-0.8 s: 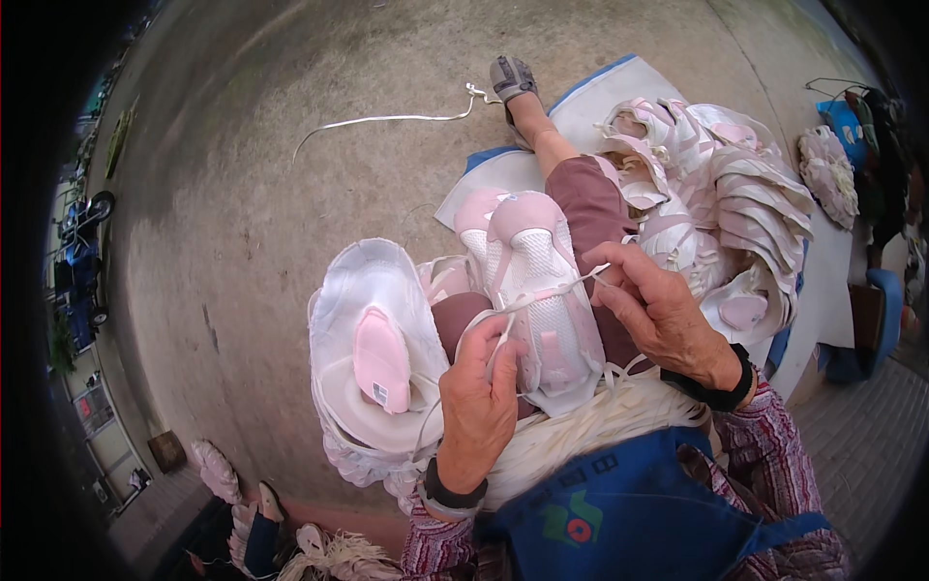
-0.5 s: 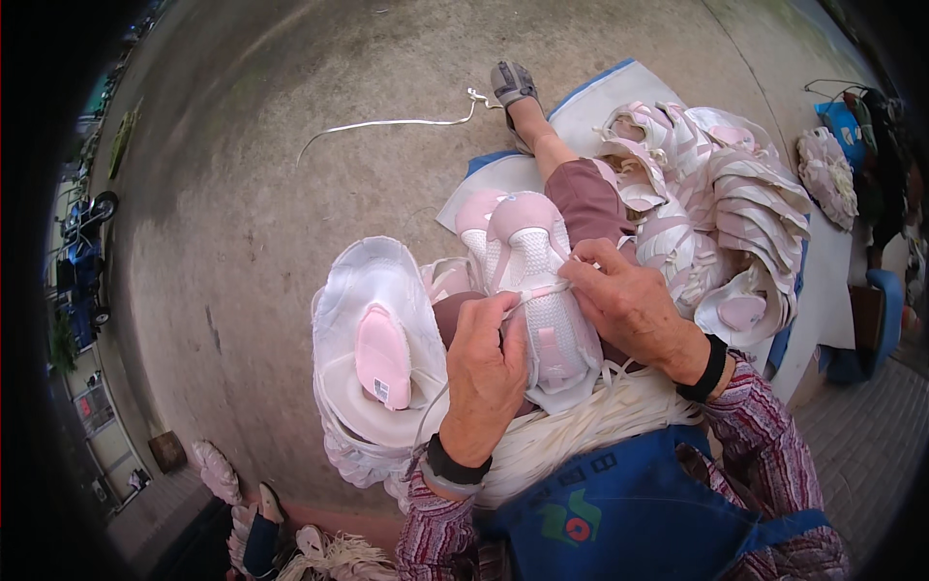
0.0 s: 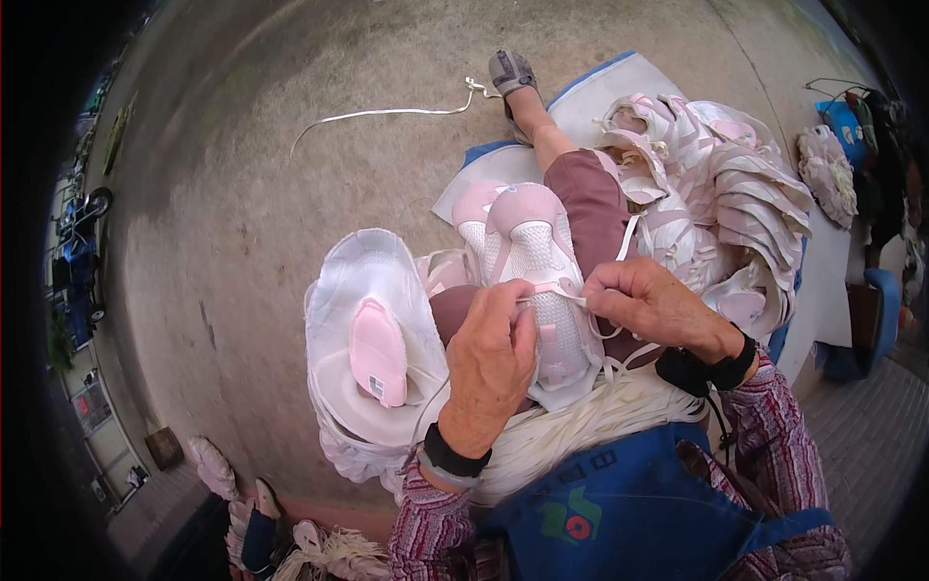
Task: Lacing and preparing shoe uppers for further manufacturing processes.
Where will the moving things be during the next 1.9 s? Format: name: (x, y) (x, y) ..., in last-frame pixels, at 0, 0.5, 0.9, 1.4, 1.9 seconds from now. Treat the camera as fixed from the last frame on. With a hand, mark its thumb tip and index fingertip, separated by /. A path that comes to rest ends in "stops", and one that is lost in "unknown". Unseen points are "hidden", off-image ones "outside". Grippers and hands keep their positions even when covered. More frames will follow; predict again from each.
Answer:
white shoelace: (552, 289) (548, 287) (543, 291) (533, 289) (536, 284)
left hand: (526, 314)/(527, 288) (526, 311)/(519, 285) (511, 307)/(509, 294) (499, 323)/(499, 318) (504, 317)/(503, 302)
right hand: (593, 311)/(589, 321) (598, 295)/(590, 281) (591, 288)/(590, 278) (597, 282)/(585, 265) (582, 271)/(576, 265)

